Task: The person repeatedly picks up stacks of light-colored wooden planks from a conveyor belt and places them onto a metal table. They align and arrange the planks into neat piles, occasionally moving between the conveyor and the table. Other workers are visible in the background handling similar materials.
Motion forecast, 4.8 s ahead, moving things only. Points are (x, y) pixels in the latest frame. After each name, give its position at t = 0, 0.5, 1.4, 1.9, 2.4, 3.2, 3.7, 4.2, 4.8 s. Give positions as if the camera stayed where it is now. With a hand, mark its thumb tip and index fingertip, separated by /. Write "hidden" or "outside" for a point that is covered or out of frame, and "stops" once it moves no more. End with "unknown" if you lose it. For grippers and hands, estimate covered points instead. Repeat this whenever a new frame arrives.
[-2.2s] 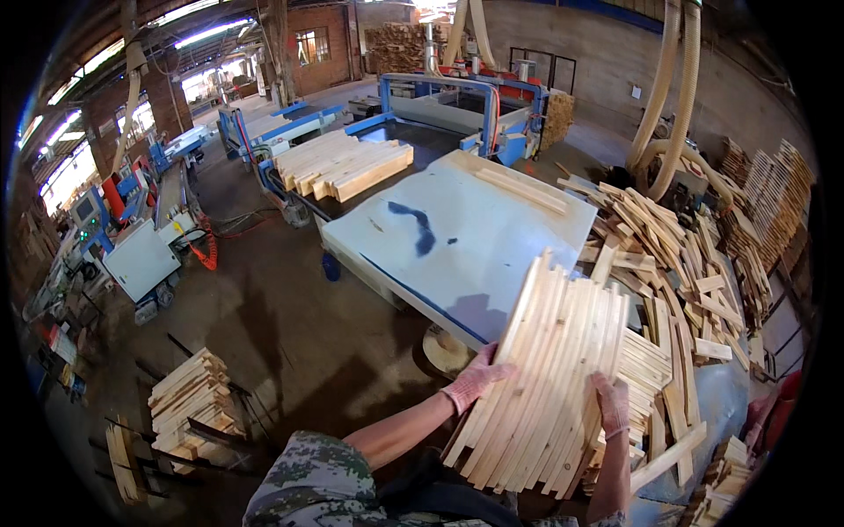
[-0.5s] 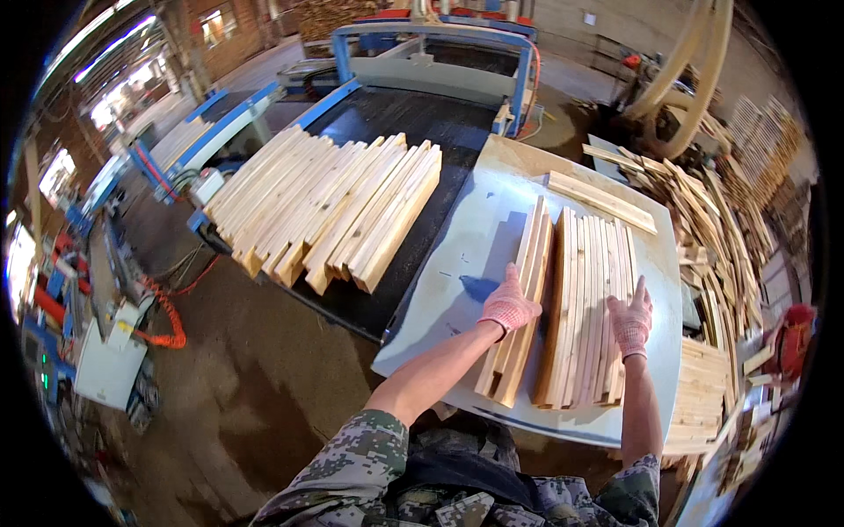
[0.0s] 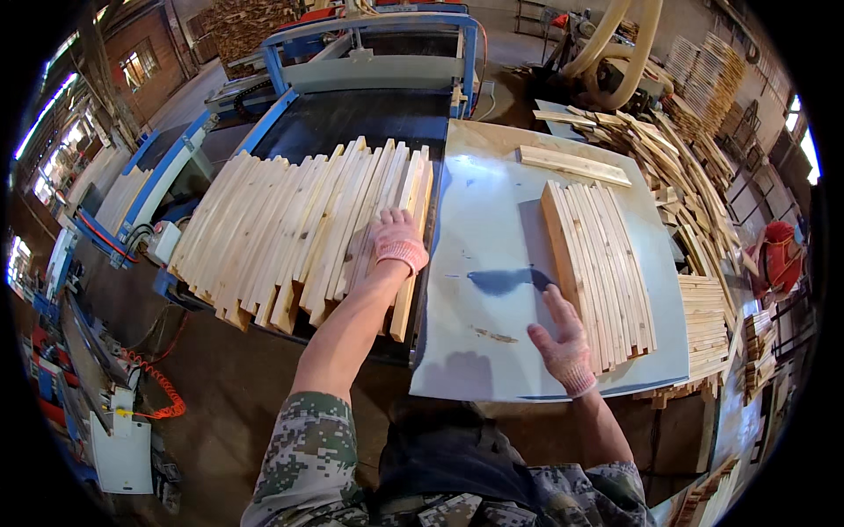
small bunch of pale planks: (409, 237) (404, 245) (431, 122) (431, 122) (431, 122) (431, 122) (431, 122) hidden hidden
left hand: (422, 248)/(405, 211) (416, 255)/(394, 213) (175, 258)/(152, 247) (169, 250)/(156, 242) (287, 397)/(290, 406) (291, 363)/(301, 375) (378, 345)/(398, 338) (473, 353)/(470, 312) (488, 343)/(483, 300)
right hand: (531, 328)/(551, 288) (488, 296)/(506, 265) (485, 274)/(498, 252) (450, 284)/(481, 263) (451, 282)/(481, 264) (451, 281)/(476, 266) (569, 250)/(596, 235) (640, 258)/(637, 275) (618, 278)/(632, 268)

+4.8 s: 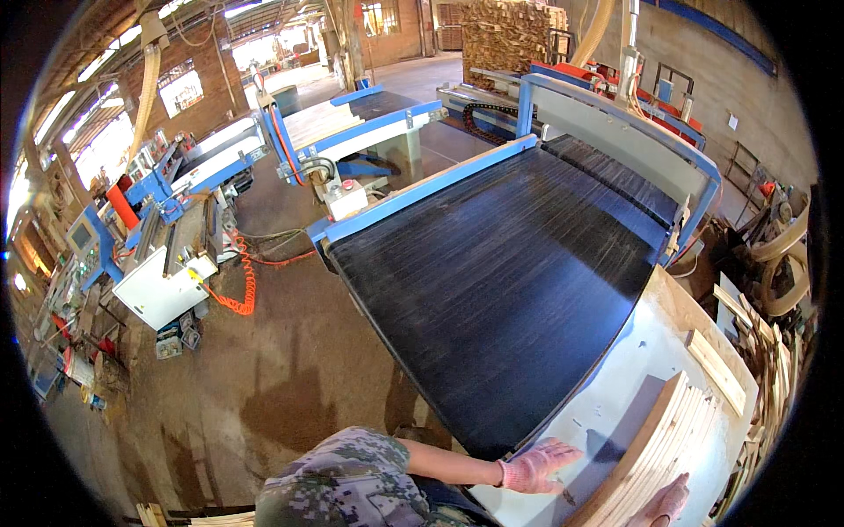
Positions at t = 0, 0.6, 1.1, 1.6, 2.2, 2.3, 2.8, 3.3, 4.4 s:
bundle of pale wooden planks: (653, 461) (518, 357) (402, 232) (417, 233) hidden hidden hidden hidden hidden
left hand: (557, 486)/(581, 450) (468, 372)/(483, 326) (401, 243)/(393, 218) (390, 232)/(383, 214) (449, 522)/(453, 523) outside (438, 494)/(441, 485) outside unknown
right hand: (672, 485)/(688, 483) (549, 373)/(550, 384) (427, 239)/(432, 245) (371, 354)/(372, 342) outside outside outside/(342, 526) outside unknown

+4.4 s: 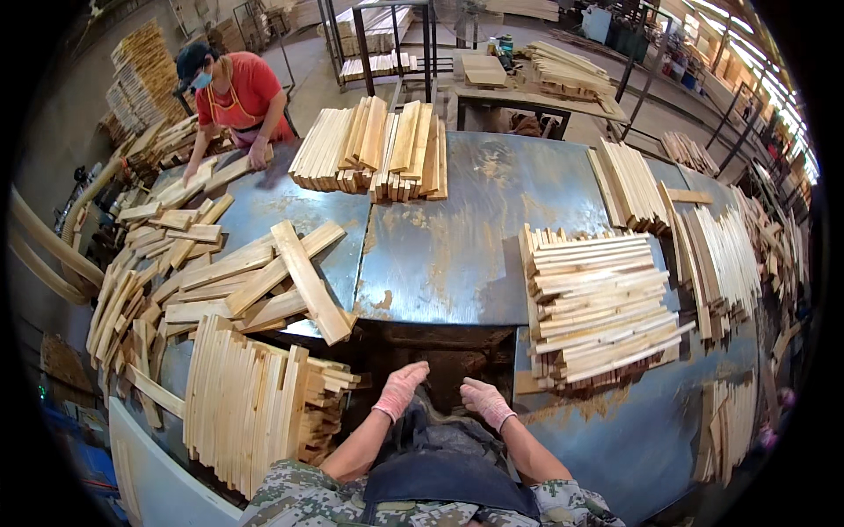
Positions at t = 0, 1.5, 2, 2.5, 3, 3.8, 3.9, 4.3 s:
narrow bundle of wooden planks: (389, 136) (385, 126) (383, 141) (384, 166) (385, 183) (284, 326) (262, 360) (226, 427)
left hand: (422, 371)/(426, 366) (382, 158)/(363, 136) (377, 173)/(356, 154) (372, 175)/(358, 181) (391, 197)/(371, 205) (321, 341)/(289, 343) (295, 373)/(273, 373) (253, 442)/(239, 444)
right hand: (462, 387)/(463, 378) (385, 169)/(409, 147) (384, 177)/(400, 156) (385, 170)/(402, 173) (394, 198)/(399, 192) (311, 336)/(306, 315) (287, 372)/(279, 340) (244, 437)/(238, 410)

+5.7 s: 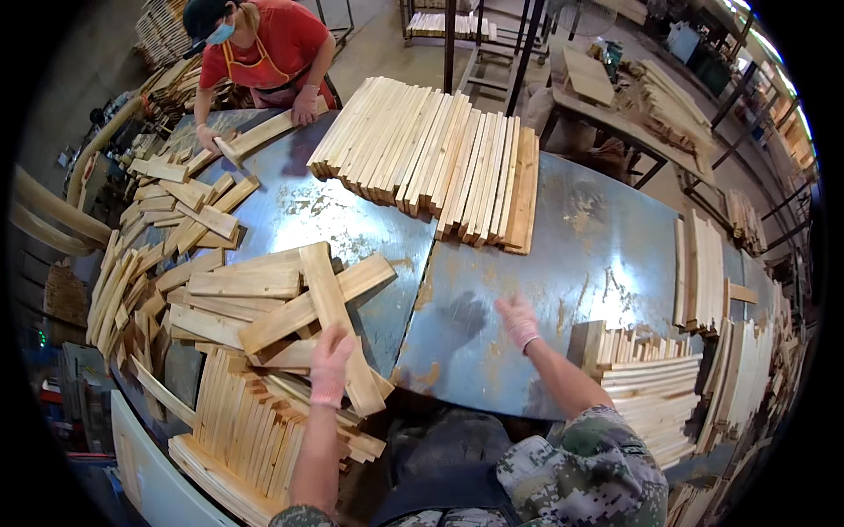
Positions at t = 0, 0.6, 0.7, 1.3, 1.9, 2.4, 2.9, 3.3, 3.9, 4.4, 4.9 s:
wide bundle of wooden planks: (455, 171) (461, 170) (463, 171) (488, 169) (507, 208) (510, 313) (515, 308) (515, 314) (362, 479) outside outside
left hand: (350, 338)/(339, 320) (406, 201)/(372, 202) (400, 200)/(368, 203) (420, 216)/(398, 213) (437, 249)/(421, 234) (418, 312)/(412, 294) (439, 305)/(425, 296) (429, 331)/(412, 305) outside/(295, 506) outside outside
right hand: (495, 303)/(514, 290) (513, 234)/(534, 221) (513, 226)/(532, 218) (531, 206)/(532, 205) (546, 236)/(555, 243) (566, 313)/(560, 327) (560, 303)/(555, 331) (564, 308)/(554, 329) (490, 369)/(481, 371) outside outside

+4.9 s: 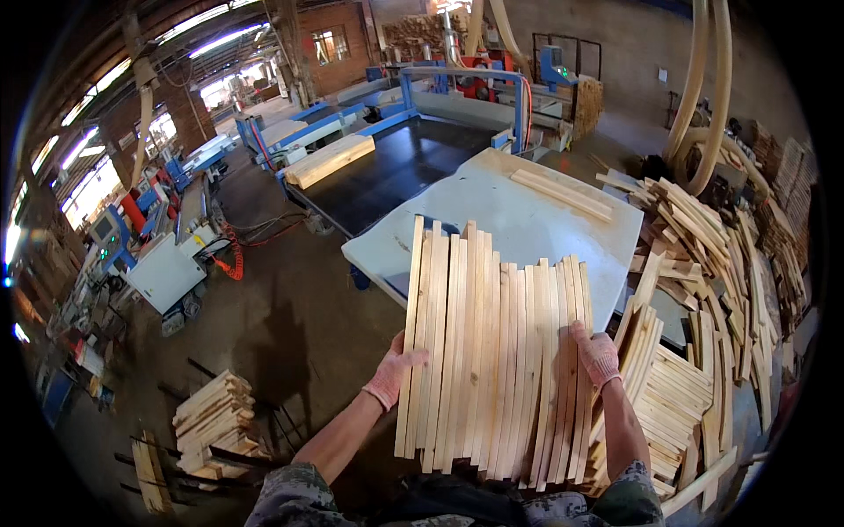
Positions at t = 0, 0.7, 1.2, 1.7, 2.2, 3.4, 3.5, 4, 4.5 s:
wide bundle of wooden planks: (494, 356) (491, 308) (445, 282) (432, 229) (373, 170) (361, 182) (370, 173) hidden hidden
left hand: (424, 350)/(417, 329) (448, 276)/(452, 278) (434, 253)/(435, 249) (429, 215)/(428, 200) (367, 182)/(361, 168) (362, 195)/(374, 191) (364, 227)/(381, 227) (353, 383)/(350, 377) (363, 473)/(365, 467)
right hand: (576, 321)/(586, 347) (560, 307)/(575, 340) (523, 314)/(543, 310) (498, 267)/(517, 261) (417, 191)/(435, 194) (334, 285)/(347, 293) (332, 320)/(344, 332) (304, 419)/(310, 421) (301, 477)/(308, 477)

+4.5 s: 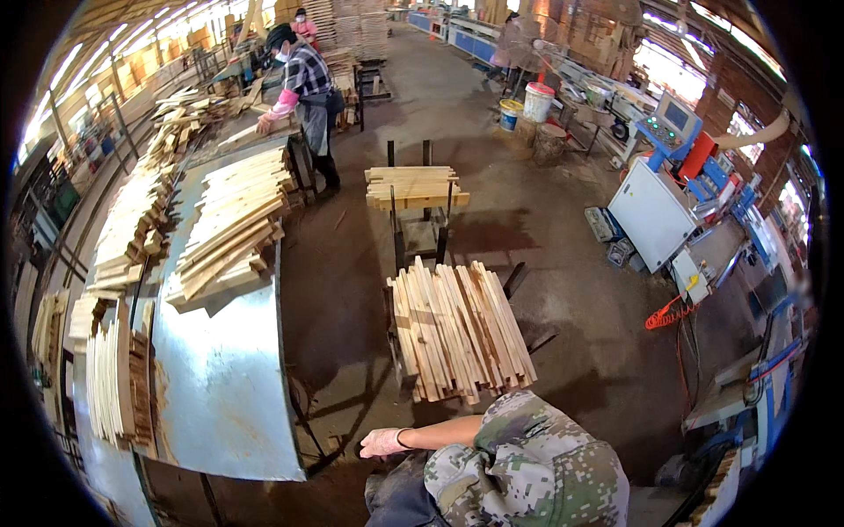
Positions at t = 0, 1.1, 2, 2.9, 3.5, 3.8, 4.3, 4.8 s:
small bunch of long wooden planks: (227, 253) (227, 253) (234, 261) (245, 268) (373, 281) (442, 302) (420, 333) (418, 332)
left hand: (354, 501)/(362, 503) (242, 420)/(250, 422) (214, 254)/(219, 263) (223, 351)/(229, 358) (263, 366)/(268, 367) (277, 366)/(280, 367) (277, 384)/(277, 388) (278, 392)/(281, 396)
right hand: (366, 457)/(369, 453) (285, 254)/(288, 227) (267, 218)/(258, 216) (234, 261)/(235, 241) (365, 298)/(396, 271) (428, 320)/(463, 299) (409, 341)/(435, 333) (412, 341)/(427, 336)

